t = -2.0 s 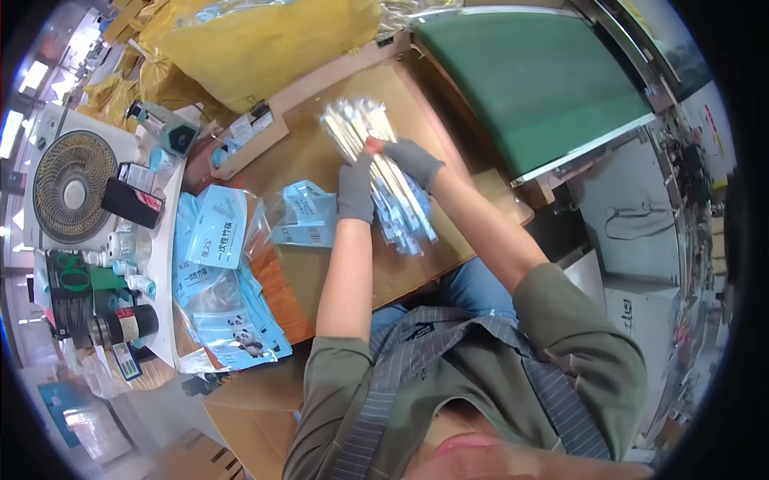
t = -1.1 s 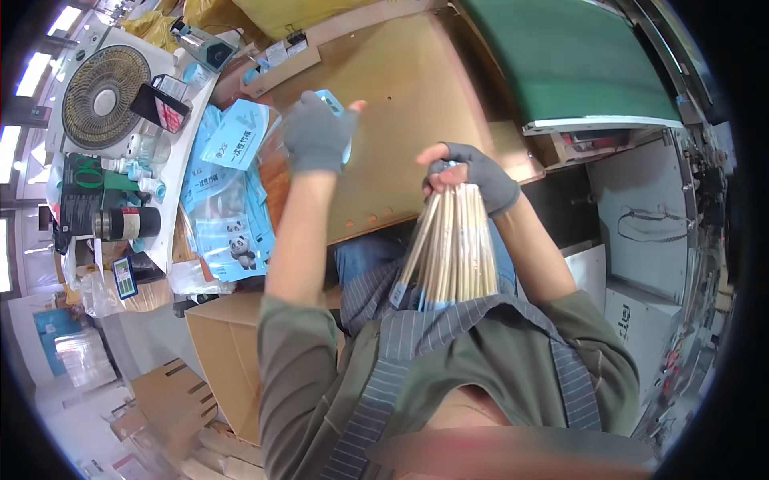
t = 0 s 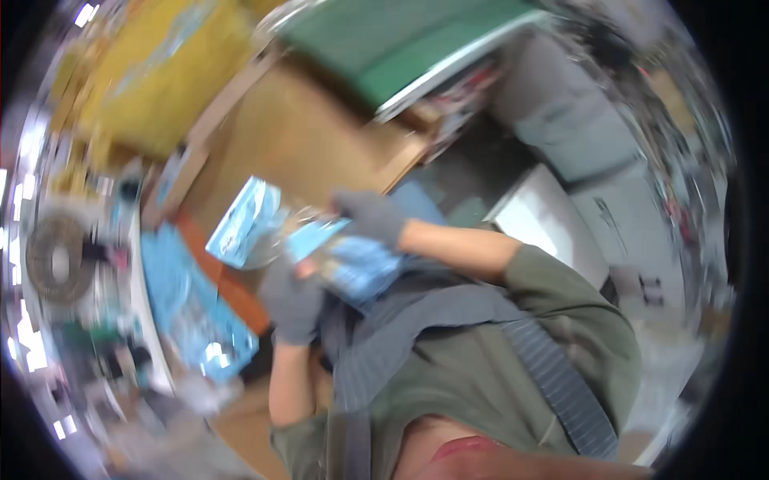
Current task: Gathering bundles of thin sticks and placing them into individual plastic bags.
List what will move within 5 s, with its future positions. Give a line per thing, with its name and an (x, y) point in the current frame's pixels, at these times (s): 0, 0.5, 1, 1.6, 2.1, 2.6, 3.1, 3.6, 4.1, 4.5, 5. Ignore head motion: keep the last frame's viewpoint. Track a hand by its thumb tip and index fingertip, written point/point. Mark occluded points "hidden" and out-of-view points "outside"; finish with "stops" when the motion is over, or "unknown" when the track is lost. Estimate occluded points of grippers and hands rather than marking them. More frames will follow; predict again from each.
bundle of wrapped chopsticks: (342, 254) (264, 160) (229, 255) (316, 414) hidden hidden hidden hidden hidden hidden (296, 417)
blue and clear panda bag: (300, 240) (259, 152) (241, 301) (313, 419) hidden hidden hidden hidden hidden hidden (288, 420)
left hand: (304, 263)/(297, 266) (192, 184)/(212, 196) (211, 325)/(239, 303) (322, 440)/(327, 437) (189, 336)/(190, 328) (258, 176)/(232, 178) (256, 185)/(232, 186) (258, 186)/(234, 186) (269, 185)/(244, 185) (208, 294)/(207, 289) (230, 340)/(201, 331)
right hand: (333, 233)/(337, 211) (257, 99)/(258, 100) (293, 348)/(266, 367) (233, 260)/(223, 253) (336, 205)/(334, 188) (329, 221)/(321, 192) (377, 155)/(368, 137) (489, 37)/(485, 34) (349, 87)/(341, 71) (337, 218)/(321, 197) unknown

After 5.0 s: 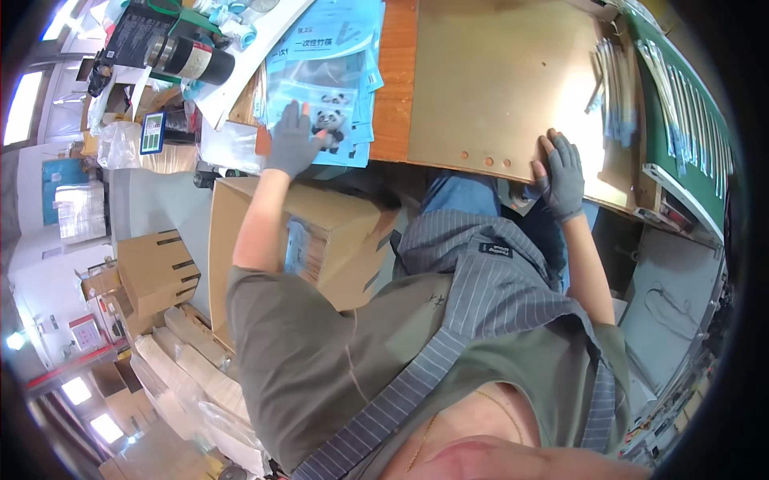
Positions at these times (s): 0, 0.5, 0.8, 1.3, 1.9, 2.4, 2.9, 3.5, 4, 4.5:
bundle of wrapped chopsticks: (618, 94) (618, 94) (618, 94) (618, 94) (580, 69) (566, 79) (568, 77) (558, 71) (558, 74) (583, 81)
stack of blue panda bags: (322, 86) (327, 80) (351, 75) (361, 59) stops
left hand: (320, 135)/(303, 103) (310, 94)/(266, 115) (331, 95)/(294, 103) (373, 90)/(367, 88) (517, 66)/(498, 45) (526, 75)/(512, 48) (525, 77)/(509, 49) (555, 86)/(529, 50) (552, 86)/(527, 52) (534, 82)/(510, 49)

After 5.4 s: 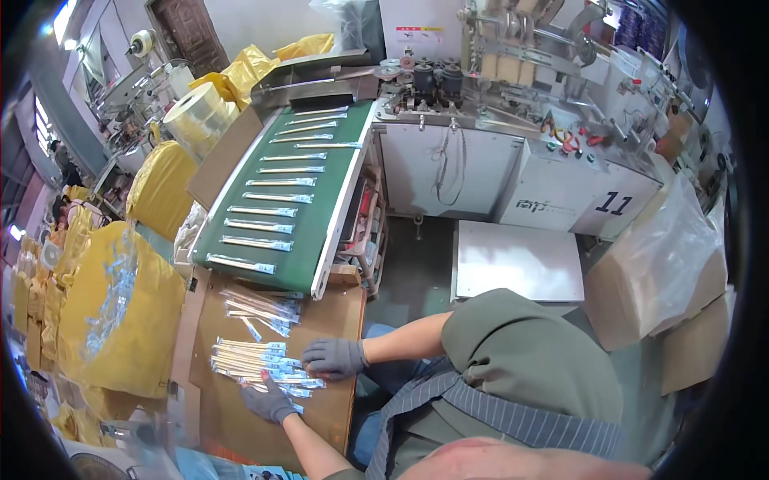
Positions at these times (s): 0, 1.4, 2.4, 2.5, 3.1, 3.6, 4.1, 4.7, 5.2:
bundle of wrapped chopsticks: (262, 365) (263, 374) (225, 390) (229, 390) (370, 419) (368, 426) (369, 433) (371, 341) (318, 396)
blue and clear panda bag: hidden hidden outside outside outside outside (288, 449) (278, 416) (309, 392)
left hand: (262, 373)/(240, 382) (270, 381)/(246, 388) (245, 391)/(218, 381) (249, 391)/(223, 383) (337, 432)/(345, 400) outside (314, 422)/(311, 423) (330, 409)/(312, 412) (294, 412)/(289, 411)
right hand: (320, 377)/(312, 372) (256, 270)/(249, 243) (229, 396)/(204, 378) (233, 398)/(205, 377) (325, 423)/(312, 428) (317, 414)/(320, 418) (315, 435)/(293, 439) (309, 332)/(299, 339) (286, 336)/(280, 327)

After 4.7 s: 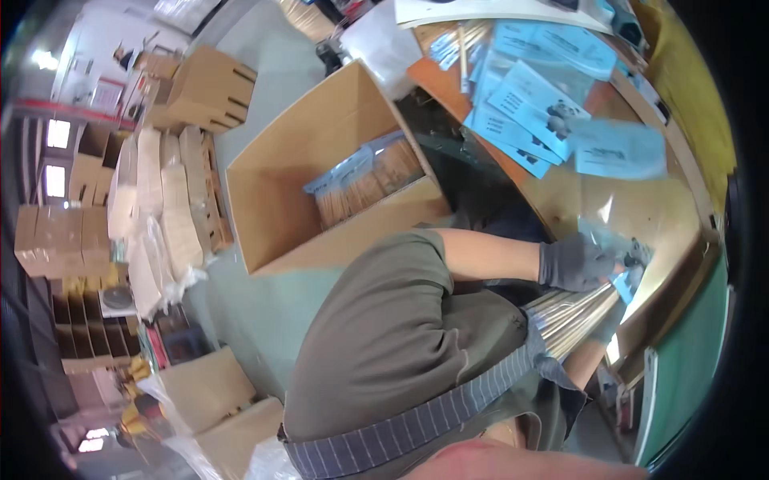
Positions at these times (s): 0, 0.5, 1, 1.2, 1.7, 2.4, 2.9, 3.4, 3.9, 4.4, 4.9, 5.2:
bundle of wrapped chopsticks: (574, 312) (614, 272) (621, 239) (650, 211) (309, 162) hidden hidden hidden hidden hidden hidden hidden
blue and clear panda bag: (615, 204) (604, 244) (599, 232) (595, 220) (301, 175) hidden hidden hidden hidden hidden hidden hidden
left hand: (607, 281)/(621, 269) (642, 267)/(642, 259) (621, 150)/(631, 196) (597, 177)/(614, 204) (300, 172)/(304, 172) (585, 166)/(589, 155) (618, 181)/(617, 153) (622, 187)/(622, 158) (618, 172)/(617, 144) (619, 174)/(617, 144) unknown
right hand: (622, 273)/(628, 262) (660, 294)/(666, 292) (666, 227)/(668, 213) (582, 265)/(581, 238) (643, 237)/(654, 199) (599, 268)/(619, 271) (599, 285)/(621, 292) (602, 291)/(622, 296) (603, 299)/(623, 303) (606, 306)/(624, 309) (607, 319)/(625, 322) (605, 319)/(624, 320)

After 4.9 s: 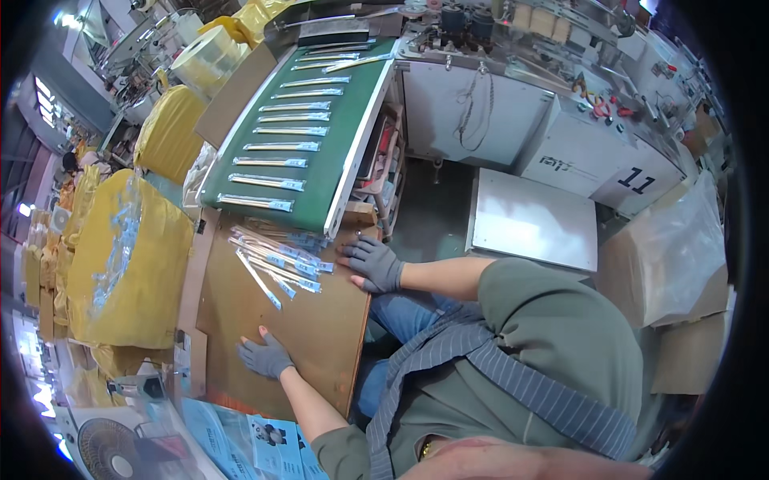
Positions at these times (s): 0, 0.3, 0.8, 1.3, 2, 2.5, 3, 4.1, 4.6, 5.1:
bundle of wrapped chopsticks: (279, 258) (279, 258) (269, 270) (265, 307) (269, 305) (270, 308) (270, 312) (269, 308) (269, 306) (271, 314)
right hand: (356, 279)/(342, 259) (357, 281)/(342, 262) (297, 270)/(285, 241) (289, 250)/(272, 230) (301, 128)/(305, 117) (351, 78)/(357, 62) (302, 114)/(303, 107) (336, 100)/(354, 73) (351, 84)/(354, 81) (321, 73)/(331, 54)

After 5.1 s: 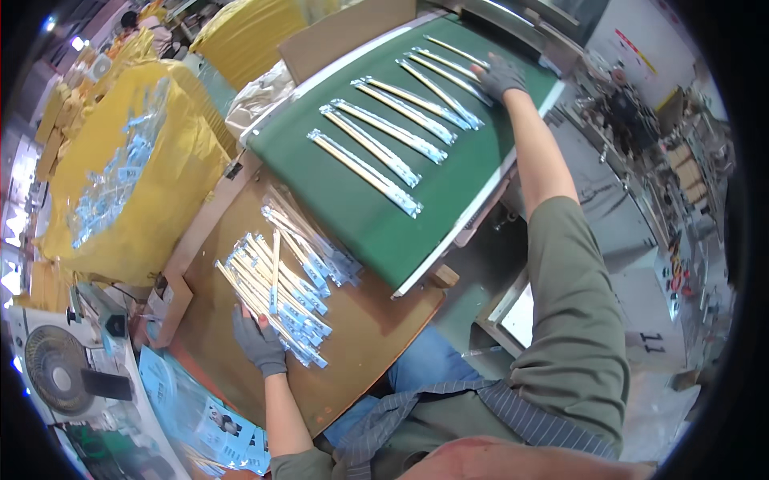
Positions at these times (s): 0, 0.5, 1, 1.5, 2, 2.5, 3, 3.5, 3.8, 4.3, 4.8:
bundle of wrapped chopsticks: (276, 298) (278, 289) (280, 294) (243, 333) (375, 423) (373, 429) (375, 430) (370, 437) (382, 409) (370, 417) (287, 417)
blue and clear panda bag: hidden hidden (193, 409) (193, 409) (193, 409) (194, 408) (193, 405) (218, 400) (258, 400) (313, 438) (280, 419)
left hand: (261, 315)/(242, 301) (264, 305)/(244, 294) (228, 280)/(256, 273) (267, 378)/(236, 345) (326, 431)/(331, 404) (241, 433)/(228, 424) (239, 432)/(229, 423) (242, 395)/(242, 397) (299, 388)/(292, 383) (372, 458)/(367, 451) (215, 456)/(220, 437)
right hand: (472, 64)/(490, 50) (306, 229)/(313, 176) (245, 296)/(270, 268) (249, 388)/(211, 319) (297, 440)/(296, 435) (299, 434)/(308, 433) (303, 435)/(310, 434) (300, 450)/(277, 429) (315, 408)/(299, 388) (391, 436)/(383, 430) (277, 453)/(267, 441)

